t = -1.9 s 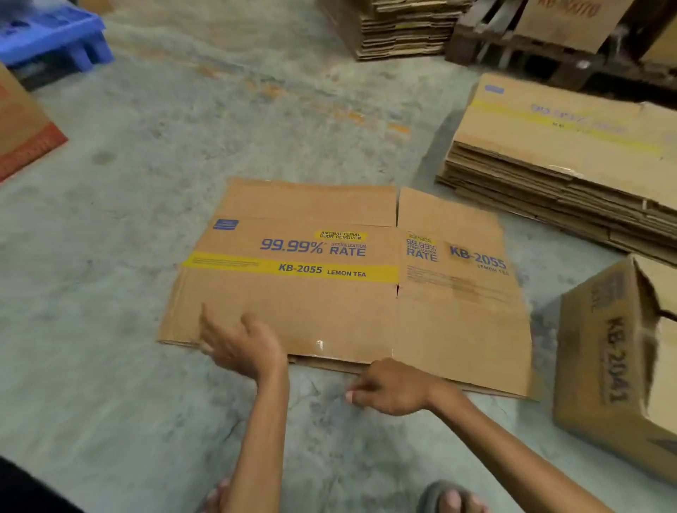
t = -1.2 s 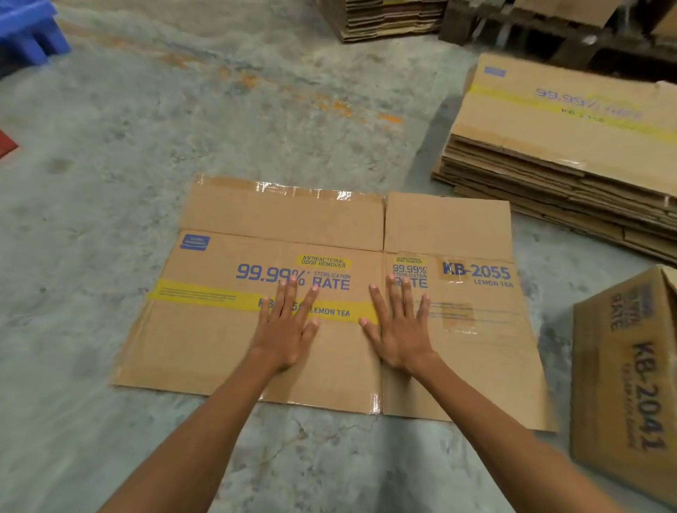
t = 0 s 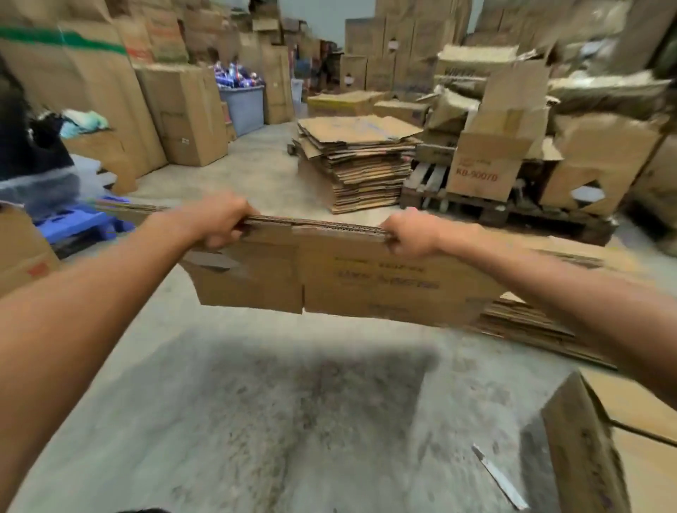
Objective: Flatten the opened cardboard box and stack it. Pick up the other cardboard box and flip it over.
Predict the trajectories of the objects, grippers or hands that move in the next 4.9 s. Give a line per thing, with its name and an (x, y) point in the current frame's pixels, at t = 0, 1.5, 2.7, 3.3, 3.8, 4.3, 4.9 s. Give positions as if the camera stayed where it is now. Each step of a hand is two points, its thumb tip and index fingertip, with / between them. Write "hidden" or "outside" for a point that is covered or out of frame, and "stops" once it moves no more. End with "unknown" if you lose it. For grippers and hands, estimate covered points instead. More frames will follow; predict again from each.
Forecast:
cardboard box with yellow stripe (KB-2055): (328, 264) (537, 267) stops
cardboard box with grey stripe (KB-2041): (619, 450) (619, 450) (579, 340) (418, 327) (384, 360) (373, 359) (430, 396)
knife with white handle: (501, 479) (501, 479) (501, 479) (501, 479) (501, 479) (492, 428) (478, 352)
left hand: (246, 233)/(248, 233) (579, 332)/(553, 317) (519, 315)/(522, 286) (383, 249)/(343, 262) (338, 311)/(303, 315) (332, 334)/(303, 337) (380, 346)/(352, 340)
right hand: (391, 245)/(393, 247) (659, 343)/(660, 321) outside (532, 288)/(536, 282) (515, 381)/(502, 385) (511, 474)/(501, 463) (486, 354)/(494, 359)

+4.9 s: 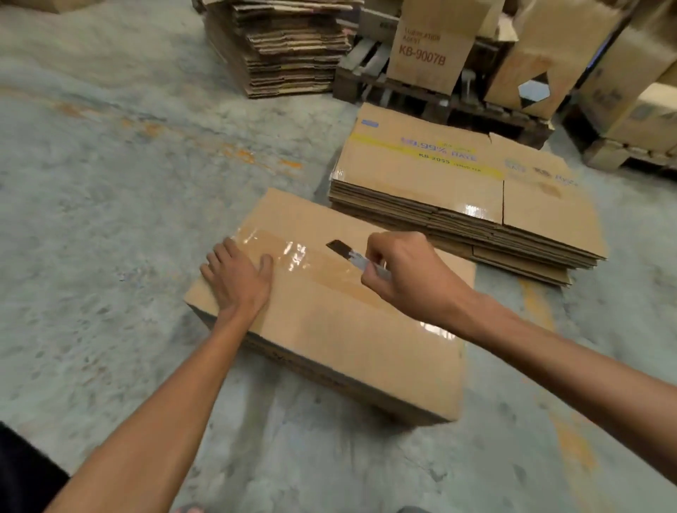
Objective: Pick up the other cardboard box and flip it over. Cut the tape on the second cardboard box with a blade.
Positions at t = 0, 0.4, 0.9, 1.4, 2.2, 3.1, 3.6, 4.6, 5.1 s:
cardboard box with grey stripe (KB-2041): (333, 307) (367, 324) (361, 309) (371, 319) (363, 311) (374, 323) (365, 318) (326, 328) (337, 328)
knife with white handle: (362, 261) (256, 205) (250, 230) (239, 231) (233, 252) (264, 246) (262, 253) (307, 292) (259, 271)
left hand: (265, 257)/(232, 250) (247, 281)/(237, 276) (251, 279)/(236, 277) (227, 270)/(230, 280) (219, 289)/(223, 286) (244, 273)/(241, 287) (245, 266)/(241, 280) (190, 273)/(190, 290) (219, 266)/(182, 297)
right hand: (369, 264)/(377, 270) (264, 198)/(264, 203) (252, 222)/(258, 223) (238, 220)/(229, 228) (220, 254)/(225, 260) (256, 236)/(253, 231) (257, 248)/(253, 249) (309, 292)/(298, 290) (254, 267)/(242, 260)

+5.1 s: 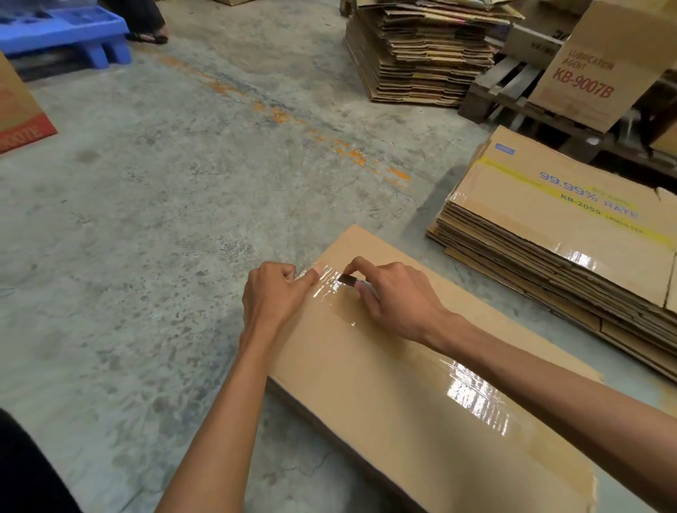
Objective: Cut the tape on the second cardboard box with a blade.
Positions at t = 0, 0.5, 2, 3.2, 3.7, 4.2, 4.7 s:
cardboard box with grey stripe (KB-2041): (428, 376) (427, 377) (419, 386) (350, 313) (358, 308) (365, 303) (392, 309)
knife with white handle: (362, 286) (333, 281) (389, 333) hidden hidden (542, 428) (555, 428)
left hand: (321, 268)/(280, 290) (315, 269)/(281, 292) (312, 267)/(276, 272) (310, 232)/(296, 209) (397, 272)/(384, 241) (414, 291)/(394, 261) (493, 429)/(457, 399)
right hand: (359, 280)/(348, 269) (335, 277)/(328, 274) (400, 328)/(389, 327) (427, 318)/(416, 319) (507, 372)/(477, 364) (569, 451)/(543, 424) (550, 428)/(535, 399)

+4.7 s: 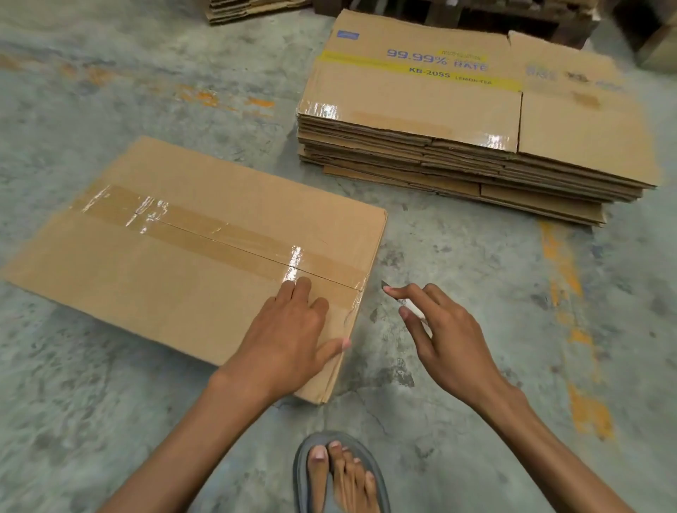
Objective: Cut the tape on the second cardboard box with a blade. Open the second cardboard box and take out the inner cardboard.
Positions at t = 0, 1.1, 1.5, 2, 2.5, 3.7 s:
cardboard box with grey stripe (KB-2041): (212, 254) (207, 255) (209, 251) (219, 228) (235, 226) (247, 228)
knife with white handle: (408, 305) (389, 340) (401, 267) (421, 312) hidden hidden
left hand: (349, 330)/(319, 315) (321, 342)/(341, 333) (312, 364)/(330, 356) (374, 246)/(373, 247) (135, 236)/(72, 239) (225, 226)/(124, 203)
right hand: (404, 307)/(388, 286) (380, 339)/(379, 331) (392, 261)/(395, 263) (415, 327)/(414, 311) (350, 227)/(373, 222) (283, 238)/(353, 221)

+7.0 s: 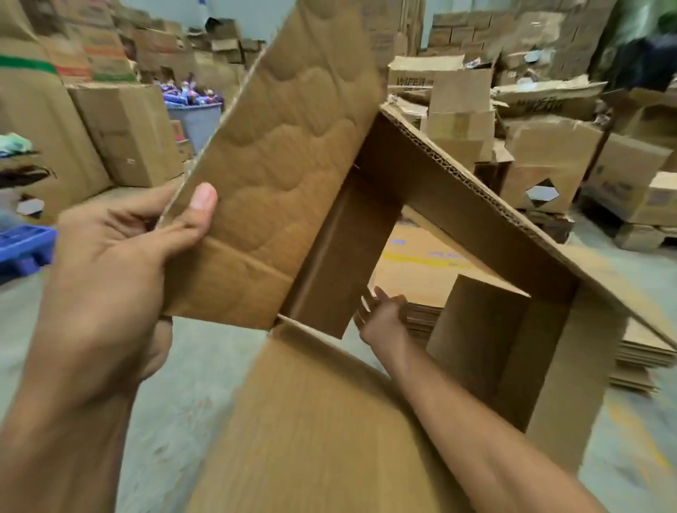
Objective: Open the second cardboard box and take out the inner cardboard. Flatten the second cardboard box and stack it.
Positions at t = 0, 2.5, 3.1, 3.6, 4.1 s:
cardboard box with grey stripe (KB-2041): (381, 286) (370, 428) (296, 470) stops
left hand: (225, 195)/(248, 192) (337, 358)/(324, 329) (225, 487)/(216, 449) (239, 507)/(219, 461) outside/(223, 492)
right hand: (386, 288)/(365, 287) (558, 411)/(547, 372) (325, 458)/(340, 420) (314, 475)/(322, 432) outside/(313, 479)

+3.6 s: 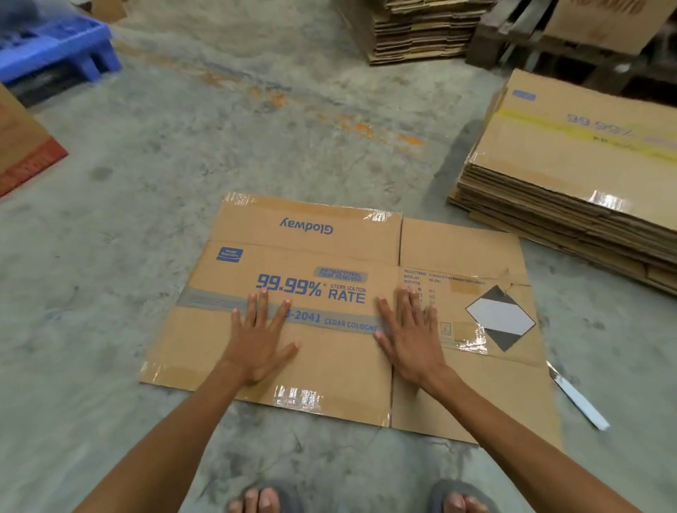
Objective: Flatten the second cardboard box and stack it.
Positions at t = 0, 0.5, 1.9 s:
cardboard box with grey stripe (KB-2041): (354, 317) (354, 318) outside
left hand: (300, 338)/(283, 297) (256, 418)/(285, 322) outside
right hand: (374, 331)/(384, 296) (375, 433)/(369, 333) outside

